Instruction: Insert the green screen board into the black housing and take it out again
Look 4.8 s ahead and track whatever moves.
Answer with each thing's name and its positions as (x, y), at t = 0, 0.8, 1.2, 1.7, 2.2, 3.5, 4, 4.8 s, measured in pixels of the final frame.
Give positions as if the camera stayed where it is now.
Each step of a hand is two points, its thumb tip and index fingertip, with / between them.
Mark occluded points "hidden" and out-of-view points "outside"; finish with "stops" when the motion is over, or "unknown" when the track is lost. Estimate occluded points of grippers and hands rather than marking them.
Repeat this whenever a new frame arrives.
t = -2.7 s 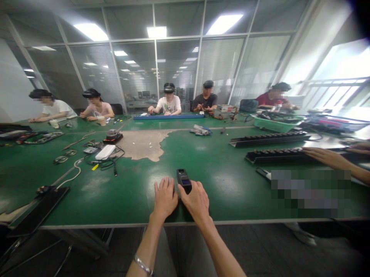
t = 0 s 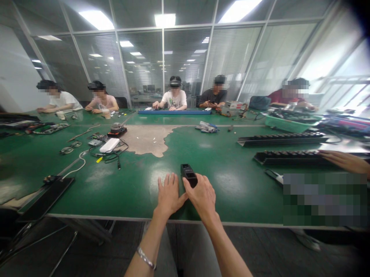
black plastic housing: (189, 175) (189, 180) (189, 179) (194, 171) (207, 178) (207, 178) (192, 172) (189, 178)
right hand: (187, 179)/(193, 178) (186, 187)/(198, 179) (186, 184)/(194, 181) (192, 176)/(198, 173) (205, 183)/(211, 181) (206, 183)/(212, 181) (191, 174)/(196, 173) (187, 183)/(193, 179)

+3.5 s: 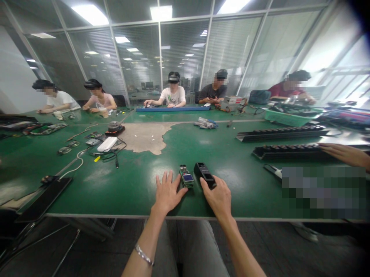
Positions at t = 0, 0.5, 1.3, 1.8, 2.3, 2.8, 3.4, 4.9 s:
black plastic housing: (204, 174) (189, 168) (186, 175) (186, 176) (186, 176) (188, 173) (205, 172) (204, 174)
right hand: (203, 179)/(210, 177) (188, 171)/(193, 169) (184, 179)/(191, 176) (184, 183)/(197, 173) (183, 182)/(192, 177) (186, 177)/(191, 174) (202, 177)/(209, 174) (204, 178)/(209, 176)

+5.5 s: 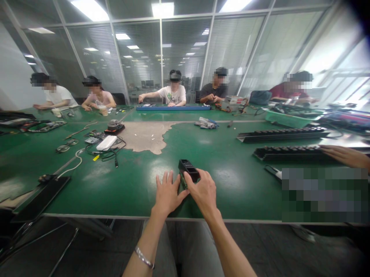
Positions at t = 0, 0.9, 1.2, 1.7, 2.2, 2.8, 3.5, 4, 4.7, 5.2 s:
black plastic housing: (189, 170) (187, 176) (188, 177) (188, 177) (188, 175) (206, 173) (207, 175) (207, 175) (189, 170) (186, 173)
right hand: (188, 173)/(193, 171) (186, 183)/(193, 177) (186, 184)/(193, 178) (185, 184)/(195, 177) (186, 179)/(191, 179) (205, 177)/(211, 176) (205, 180)/(217, 174) (206, 181)/(213, 177) (188, 173)/(194, 171) (184, 177)/(191, 174)

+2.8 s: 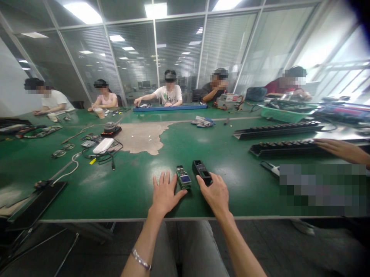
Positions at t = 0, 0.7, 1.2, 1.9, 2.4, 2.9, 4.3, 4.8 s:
black plastic housing: (202, 172) (203, 174) (202, 174) (184, 170) (181, 173) (181, 177) (199, 166) (200, 173)
right hand: (201, 176)/(207, 175) (201, 179)/(213, 172) (201, 180)/(209, 176) (183, 173)/(189, 170) (179, 177)/(186, 173) (179, 184)/(187, 180) (198, 171)/(205, 168) (199, 178)/(205, 174)

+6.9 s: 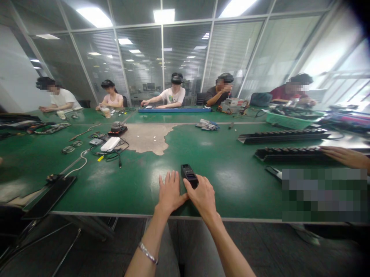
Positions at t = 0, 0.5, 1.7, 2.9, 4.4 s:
black plastic housing: (189, 175) (190, 177) (207, 172) (206, 175) (189, 176)
right hand: (187, 179)/(192, 177) (188, 185)/(195, 178) (206, 177)/(212, 173) (203, 180)/(214, 174) (188, 180)/(195, 175)

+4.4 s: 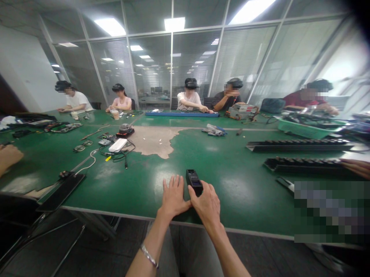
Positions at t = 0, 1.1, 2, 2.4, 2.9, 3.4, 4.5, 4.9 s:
black plastic housing: (194, 182) (204, 172) (214, 182) (214, 183) (200, 175) (195, 180) (196, 176) (209, 177)
right hand: (193, 186)/(200, 181) (201, 177)/(206, 174) (210, 188)/(222, 183) (211, 188)/(219, 184) (199, 178)/(203, 177) (193, 182)/(198, 180) (194, 181)/(199, 179) (208, 182)/(214, 179)

